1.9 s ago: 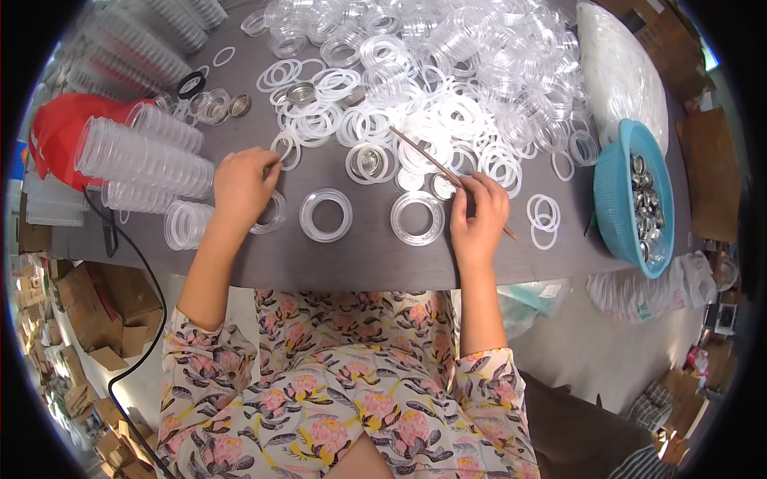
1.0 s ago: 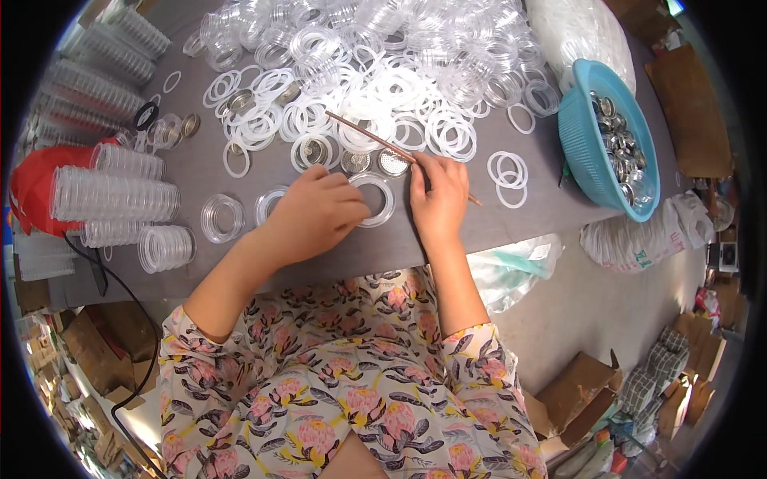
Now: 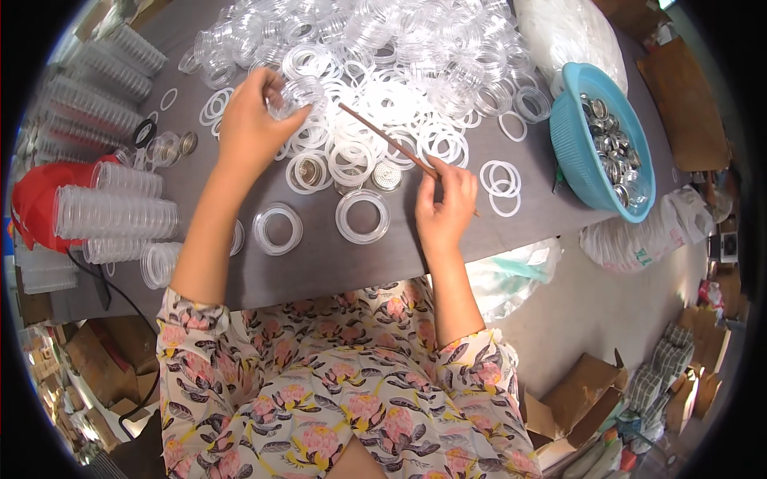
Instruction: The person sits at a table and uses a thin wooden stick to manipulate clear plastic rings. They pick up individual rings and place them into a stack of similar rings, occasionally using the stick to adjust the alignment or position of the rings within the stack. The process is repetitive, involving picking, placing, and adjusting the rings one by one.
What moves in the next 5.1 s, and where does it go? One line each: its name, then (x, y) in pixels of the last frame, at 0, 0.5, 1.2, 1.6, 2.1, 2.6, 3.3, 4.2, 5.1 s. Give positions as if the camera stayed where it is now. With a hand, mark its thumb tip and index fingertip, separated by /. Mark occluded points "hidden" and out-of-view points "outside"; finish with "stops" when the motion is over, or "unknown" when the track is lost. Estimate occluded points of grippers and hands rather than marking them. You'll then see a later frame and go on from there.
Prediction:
thin wooden stick: (407, 157) (454, 167) (419, 171) (431, 168) (509, 153) (521, 167) (516, 171) (413, 228) (436, 210)
clear plastic lid ring: (277, 229) (277, 229) (277, 229) (277, 229) (277, 229) (277, 229) (277, 229) (259, 224) (214, 193)
clear plastic lid ring: (362, 217) (362, 217) (362, 217) (362, 217) (362, 217) (362, 217) (362, 217) (305, 214) (249, 192)
clear plastic lid ring: (295, 98) (419, 204) (427, 188) (428, 208) (432, 208) (431, 201) (420, 218) (353, 218) (296, 198)
white gasket ring: hidden hidden (359, 153) (369, 154) (462, 188) (477, 194) (464, 198) hidden (406, 198)
left hand: (301, 112)/(277, 89) (421, 242)/(418, 224) (337, 154)/(338, 143) (371, 158)/(371, 151) (392, 168)/(394, 162) (417, 223)/(426, 217) (414, 245)/(417, 237) (328, 249)/(291, 207) (309, 93)/(310, 62)
right hand: (428, 175)/(430, 160) (445, 206)/(454, 199) (429, 213)/(434, 210) (436, 213)/(440, 211) (482, 198)/(474, 199) (496, 202)/(485, 206) (484, 204)/(473, 208) (376, 230)/(362, 228) (420, 206)/(410, 210)

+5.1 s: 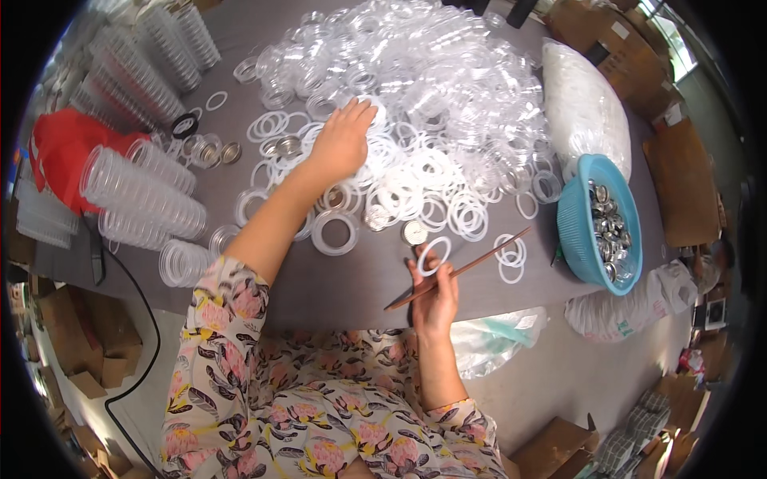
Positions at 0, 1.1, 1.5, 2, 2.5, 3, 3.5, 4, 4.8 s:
thin wooden stick: (457, 271) (465, 278) (488, 288) (494, 289) (471, 257) (480, 274) (476, 268) (480, 280) (478, 273)
clear plastic lid ring: hidden (393, 253) (392, 271) (406, 291) (407, 289) (405, 290) (407, 289) (365, 250) (370, 251)
white gasket ring: (433, 256) (446, 257) (468, 269) (469, 271) (424, 282) (410, 272) (408, 289) (365, 251) (370, 251)
left hand: (365, 140)/(372, 111) (370, 235)/(382, 238) (394, 269)/(394, 241) (401, 274)/(399, 265) (404, 300)/(414, 289) (384, 283)/(385, 269) (395, 307)/(405, 293) (355, 278)/(368, 266) (334, 120)/(333, 110)
right hand: (444, 265)/(434, 267) (456, 269)/(443, 269) (478, 281)/(467, 280) (481, 283)/(470, 283) (438, 284)/(427, 286) (452, 282)/(435, 285) (449, 282)/(433, 283) (459, 276)/(435, 281) (451, 279)/(428, 287)

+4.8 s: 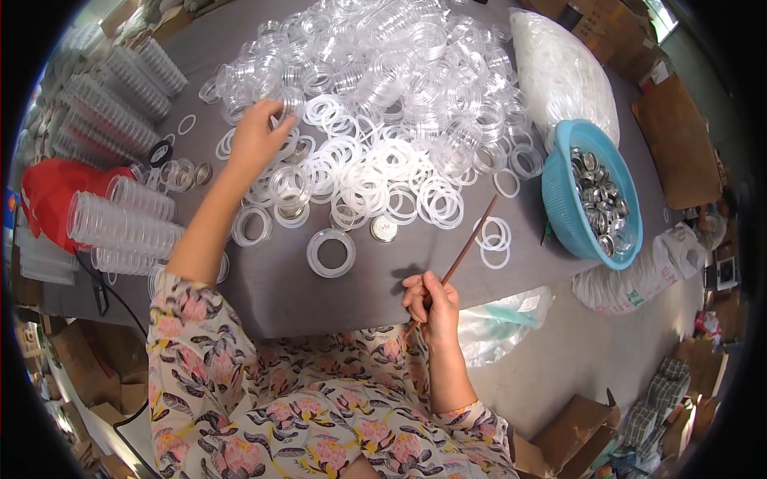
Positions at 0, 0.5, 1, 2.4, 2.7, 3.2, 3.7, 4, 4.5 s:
thin wooden stick: (458, 261) (448, 256) (450, 244) (490, 237) (396, 285) (461, 269) (487, 263) stops
clear plastic lid ring: (290, 186) (290, 186) (290, 186) (290, 186) (290, 186) (290, 186) (294, 192) (288, 197) (284, 275)
clear plastic lid ring: (285, 107) (407, 284) (406, 283) (388, 270) (388, 270) (390, 272) (380, 273) stops
clear plastic lid ring: hidden hidden hidden (471, 257) (437, 281) (446, 288) (431, 278) stops
left hand: (291, 126)/(289, 117) (380, 239)/(389, 227) (300, 117)/(304, 109) (359, 194)/(363, 185) (357, 251)/(372, 243) (375, 292)/(384, 286) (308, 194)/(307, 178) (295, 192)/(291, 183) (255, 276)/(258, 267)
right hand: (429, 271)/(406, 281) (419, 281)/(437, 260) (417, 277)/(428, 261) (460, 260)/(485, 242) (419, 307)/(431, 291) (449, 292)/(455, 283) (445, 286)/(451, 274) (455, 283)/(453, 273) (454, 282)/(453, 272)

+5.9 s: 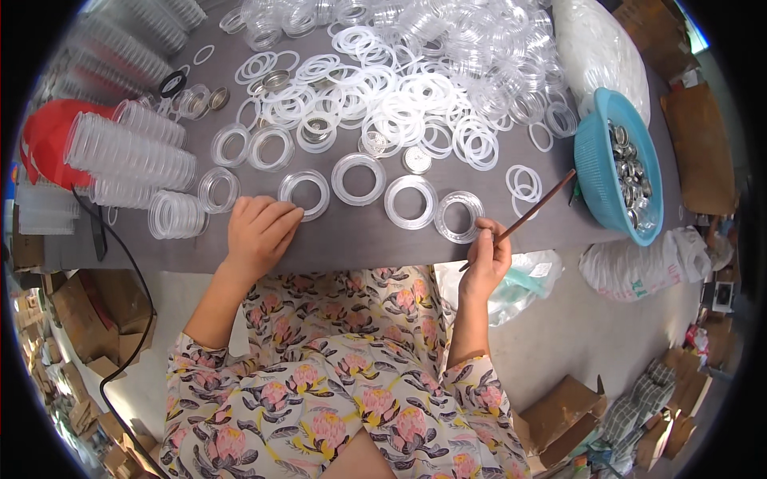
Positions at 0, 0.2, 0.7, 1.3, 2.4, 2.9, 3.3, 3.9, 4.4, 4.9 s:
thin wooden stick: (518, 222) (518, 219) (512, 223) (521, 223) (470, 179) (505, 209) (509, 209) (530, 224) stops
clear plastic lid ring: (460, 217) (460, 216) (460, 217) (465, 216) (443, 206) (388, 180) stops
clear plastic lid ring: hidden hidden hidden hidden hidden hidden (472, 78) (505, 164) (487, 216) (492, 212)
white gasket ring: hidden hidden (397, 120) (474, 186) (432, 207) stops
white gasket ring: hidden hidden hidden hidden hidden hidden hidden hidden (479, 156) (495, 209)
left hand: (294, 219)/(300, 209) (291, 218)/(298, 208) (391, 126)/(392, 118) (438, 184)/(453, 172) (401, 134)/(414, 117) (465, 87)/(481, 85) (449, 94)/(462, 83) (477, 145)/(491, 140) (459, 173)/(469, 168) (481, 224)/(486, 218)
right hand: (485, 228)/(480, 220) (487, 227)/(480, 219) (474, 234)/(471, 224) (484, 231)/(489, 214) (447, 218)/(454, 197) (477, 223)/(477, 202) (485, 224)/(480, 204) (512, 230)/(507, 212) (500, 234)/(502, 219) (501, 231)/(502, 217)

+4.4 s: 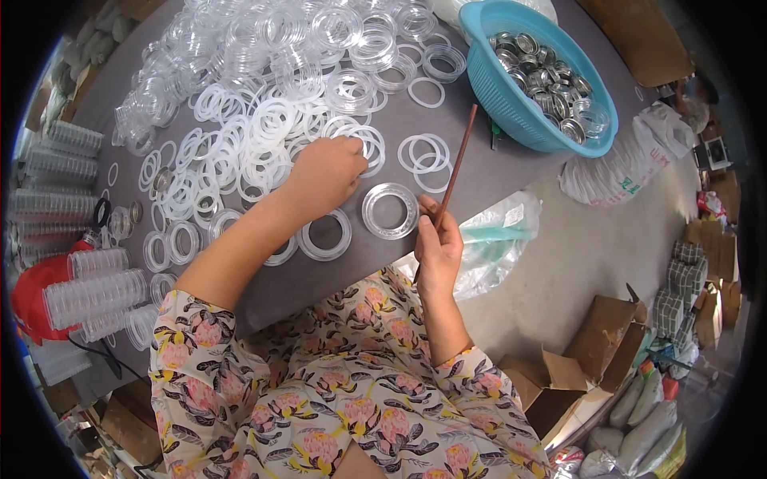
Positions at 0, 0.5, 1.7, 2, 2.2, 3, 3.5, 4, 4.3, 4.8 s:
thin wooden stick: (448, 194) (451, 194) (414, 171) (415, 169) (417, 171) (353, 220) (349, 207) (395, 200) (440, 258) (378, 280)
clear plastic lid ring: (391, 211) (390, 206) (314, 242) stops
clear plastic lid ring: hidden hidden (366, 215) (367, 215) (368, 213) (345, 194) stops
clear plastic lid ring: hidden hidden (293, 76) (284, 91) (271, 136) (254, 262) (250, 265) (250, 265) (256, 261) (287, 294)
white gasket ring: (361, 151) (390, 202) (314, 243) stops
white gasket ring: hidden hidden hidden hidden hidden hidden (273, 174) (237, 206) (253, 263) (283, 296)
left hand: (352, 176)/(359, 167) (385, 223)/(387, 215) (277, 103)/(288, 83) (291, 124)/(287, 108) (263, 178)/(258, 157) (251, 288)/(252, 273) (258, 197)/(258, 191) (240, 220)/(239, 211) (257, 287)/(257, 283) (291, 325)/(283, 311)
right hand: (421, 218)/(421, 200) (422, 214)/(420, 197) (385, 213)/(394, 190) (387, 211)/(394, 188) (386, 214)/(400, 187) (333, 277)/(393, 214) (336, 265)/(385, 206) (363, 253)/(399, 203) (421, 240)/(407, 255) (362, 241)/(353, 309)

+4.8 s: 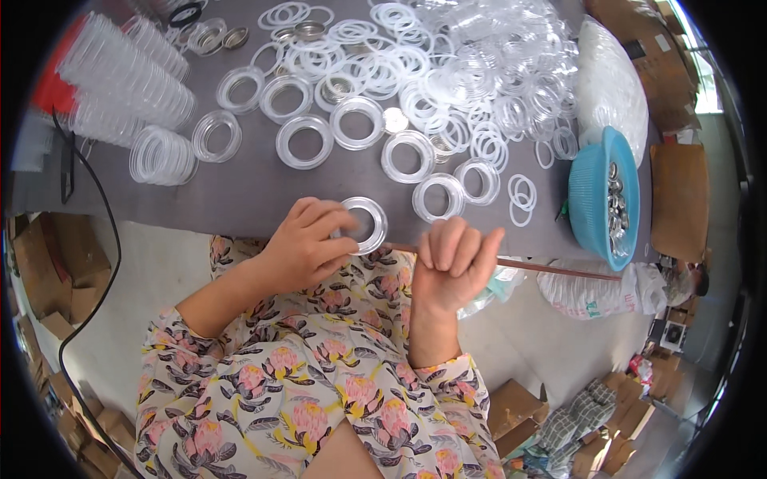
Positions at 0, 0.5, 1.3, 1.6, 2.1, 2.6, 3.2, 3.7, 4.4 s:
thin wooden stick: (503, 262) (460, 216) (495, 224) (479, 207) (474, 192) (468, 151) (462, 192) (470, 202) (489, 201)
clear plastic lid ring: (360, 225) (363, 217) stops
white gasket ring: (360, 225) (362, 216) (379, 216) (375, 213) (355, 213) stops
left hand: (342, 257)/(355, 240) (363, 248)/(360, 176) (362, 240)/(372, 196) (357, 239)/(364, 184) (350, 252)/(355, 200) (360, 246)/(361, 209) (367, 245)/(352, 210) (366, 245)/(352, 182) (367, 245)/(346, 176)
right hand: (507, 228)/(462, 274) (413, 187)/(391, 237) (487, 187)/(442, 235) (461, 173)/(416, 225) (434, 160)/(406, 221) (409, 147)/(397, 216) (423, 165)/(399, 226) (413, 165)/(388, 223) (404, 153)/(390, 202)

